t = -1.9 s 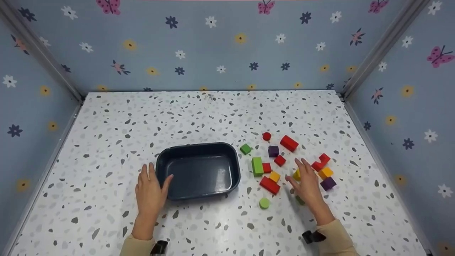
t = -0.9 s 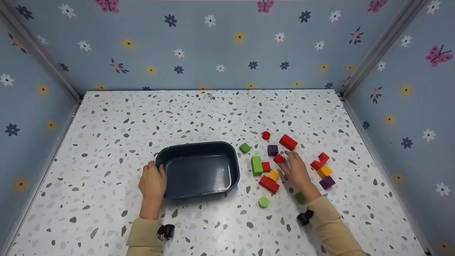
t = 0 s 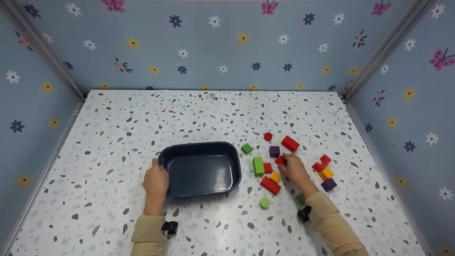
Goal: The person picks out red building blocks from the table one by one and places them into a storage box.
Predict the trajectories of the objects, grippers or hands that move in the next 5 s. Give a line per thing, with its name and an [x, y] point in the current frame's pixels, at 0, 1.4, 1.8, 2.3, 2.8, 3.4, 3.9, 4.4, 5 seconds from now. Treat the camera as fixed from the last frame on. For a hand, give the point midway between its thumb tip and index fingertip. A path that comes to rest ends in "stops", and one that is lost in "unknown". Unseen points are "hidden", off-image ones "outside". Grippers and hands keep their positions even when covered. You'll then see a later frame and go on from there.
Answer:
small red cube block: [281, 161] [264, 163] [247, 164] [232, 167] [220, 172] [217, 177] stops
right hand: [274, 157] [259, 161] [242, 161] [226, 164] [216, 169] [214, 175] [213, 177] [212, 176] [216, 166]

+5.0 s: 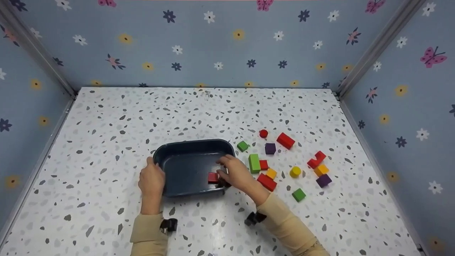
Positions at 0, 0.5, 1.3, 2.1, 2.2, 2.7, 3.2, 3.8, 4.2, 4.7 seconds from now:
long red rectangular block: [267, 182] [267, 182] [267, 182] [265, 181] [266, 181] [266, 181] [266, 181] [264, 180] [258, 175] [247, 167]
right hand: [212, 164] [225, 166] [255, 174] [261, 177] [261, 177] [262, 179] [263, 180] [259, 178] [255, 174] [245, 165]

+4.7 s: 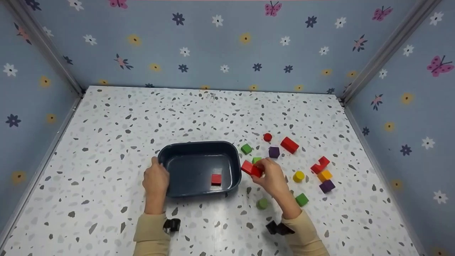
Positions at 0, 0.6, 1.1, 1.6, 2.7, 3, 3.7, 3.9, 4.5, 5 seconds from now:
long red rectangular block: [252, 169] [234, 162] [222, 162] [219, 164] [219, 167] stops
right hand: [248, 168] [232, 160] [220, 160] [217, 161] [218, 162] [219, 162] [219, 164] [219, 163] [230, 158] [249, 158]

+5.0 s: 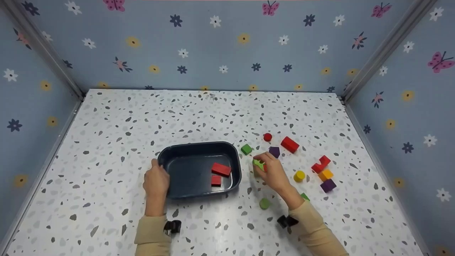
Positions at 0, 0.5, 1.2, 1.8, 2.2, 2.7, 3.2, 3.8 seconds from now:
small red cube block: [267, 168] [267, 168] [267, 168] [268, 168] [269, 168] [270, 167] [259, 163] [241, 157]
right hand: [248, 159] [260, 163] [260, 164] [259, 164] [259, 165] [260, 164] [250, 160] [232, 154]

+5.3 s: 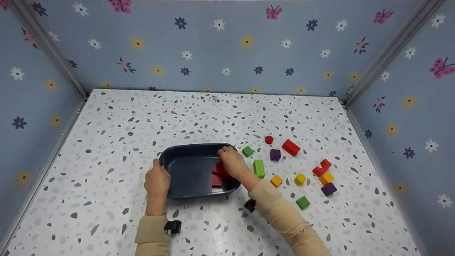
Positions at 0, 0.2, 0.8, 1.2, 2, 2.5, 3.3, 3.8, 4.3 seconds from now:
right hand: [217, 154] [217, 154] [218, 155] [218, 157] [219, 157] [218, 156] [228, 148] [244, 142] [260, 137]

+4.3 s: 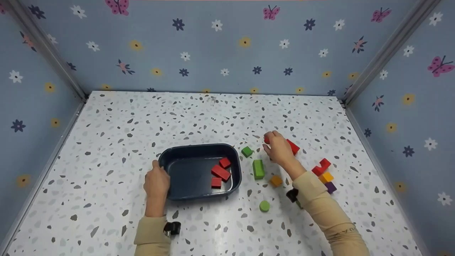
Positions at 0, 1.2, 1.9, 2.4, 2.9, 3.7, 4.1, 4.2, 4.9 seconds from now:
thick red rectangular block: [293, 147] [289, 146] [288, 146] [288, 146] [289, 145] [280, 144] [270, 147] [266, 148] [237, 160]
right hand: [259, 137] [285, 141] [287, 145] [286, 146] [285, 144] [275, 143] [265, 146] [261, 147] [234, 159]

